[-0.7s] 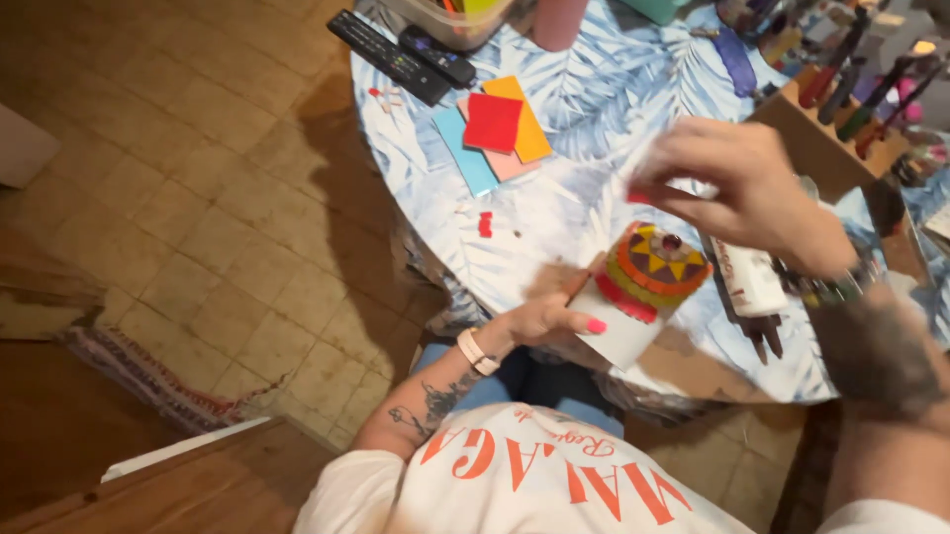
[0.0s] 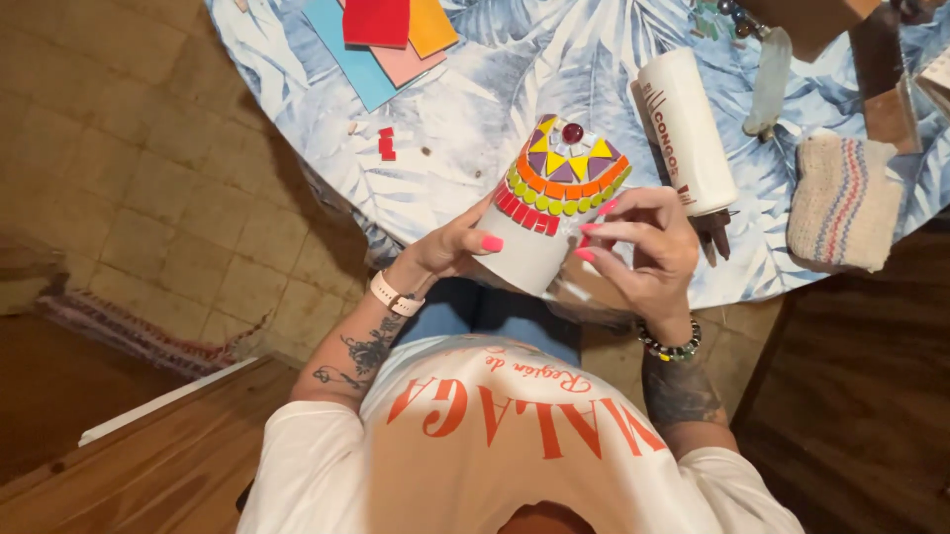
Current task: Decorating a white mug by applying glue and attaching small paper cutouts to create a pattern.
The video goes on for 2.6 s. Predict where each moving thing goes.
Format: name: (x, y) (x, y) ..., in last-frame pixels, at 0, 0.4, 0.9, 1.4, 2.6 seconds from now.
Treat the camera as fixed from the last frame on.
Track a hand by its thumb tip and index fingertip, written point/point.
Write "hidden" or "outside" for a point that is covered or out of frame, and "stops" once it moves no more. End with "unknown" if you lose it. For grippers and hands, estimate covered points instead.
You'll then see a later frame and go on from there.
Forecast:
right hand: (581, 245)/(594, 225) (565, 235)/(581, 204) (571, 235)/(582, 222) stops

